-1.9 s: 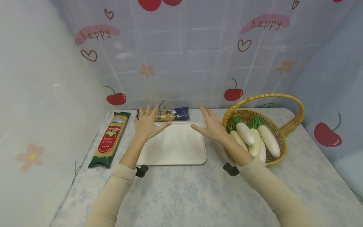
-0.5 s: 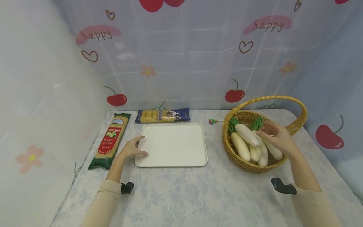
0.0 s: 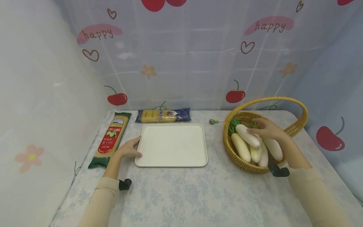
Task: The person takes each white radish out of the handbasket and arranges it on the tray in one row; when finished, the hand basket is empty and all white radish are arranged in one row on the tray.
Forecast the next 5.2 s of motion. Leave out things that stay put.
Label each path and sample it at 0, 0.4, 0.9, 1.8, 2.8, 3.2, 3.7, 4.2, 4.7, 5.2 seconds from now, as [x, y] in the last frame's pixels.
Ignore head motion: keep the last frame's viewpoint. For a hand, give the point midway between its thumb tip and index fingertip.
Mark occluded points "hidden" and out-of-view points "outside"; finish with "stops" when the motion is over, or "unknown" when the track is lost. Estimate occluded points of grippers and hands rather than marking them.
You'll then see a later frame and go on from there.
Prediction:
white radish with green leaves: [247, 135] [247, 135] [246, 135] [251, 133] [253, 159] [240, 169] [217, 162] [196, 153] [181, 142] [171, 137]
right hand: [251, 124] [248, 124] [242, 128] [252, 124] [254, 151] [240, 159] [215, 155] [195, 145] [181, 136] [171, 132]

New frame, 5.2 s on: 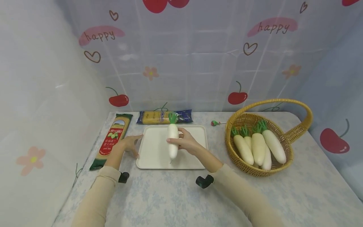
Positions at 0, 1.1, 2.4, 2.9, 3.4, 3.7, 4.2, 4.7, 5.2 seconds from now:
white radish with green leaves: [173, 139] [156, 143] [154, 148] stops
right hand: [173, 134] [157, 138] [156, 144] [156, 144] [156, 144] [162, 145] [177, 147] [190, 154] [216, 157]

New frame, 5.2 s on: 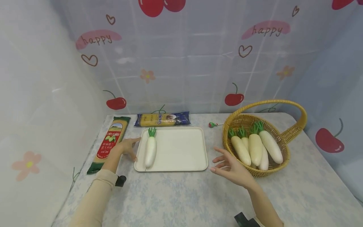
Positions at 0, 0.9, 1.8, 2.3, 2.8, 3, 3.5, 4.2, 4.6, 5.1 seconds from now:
right hand: [214, 158] [255, 145] [277, 130] [276, 130] [273, 132] [272, 133] [270, 135] [269, 139] [270, 140] unknown

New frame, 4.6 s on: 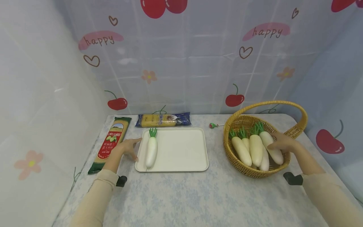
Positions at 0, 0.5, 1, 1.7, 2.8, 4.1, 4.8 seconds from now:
white radish with green leaves: [271, 147] [271, 146] [271, 146] [274, 142] [272, 160] [224, 153] [195, 141]

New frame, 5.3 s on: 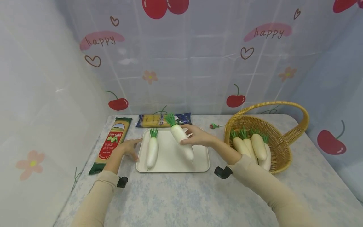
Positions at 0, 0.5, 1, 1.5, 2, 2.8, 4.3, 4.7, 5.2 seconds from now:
white radish with green leaves: [181, 141] [175, 146] [170, 152] [167, 153] [165, 154] [163, 153] [160, 153] [159, 153] [157, 153]
right hand: [181, 135] [175, 140] [171, 145] [168, 147] [167, 148] [165, 148] [164, 146] stops

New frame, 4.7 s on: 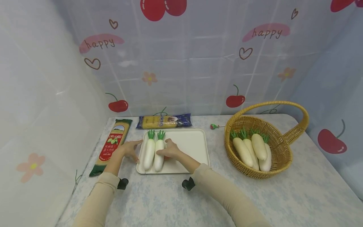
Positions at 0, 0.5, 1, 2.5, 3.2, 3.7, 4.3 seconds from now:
right hand: [163, 146] [161, 147] [161, 147] [216, 148] [263, 131] [264, 134] [260, 136]

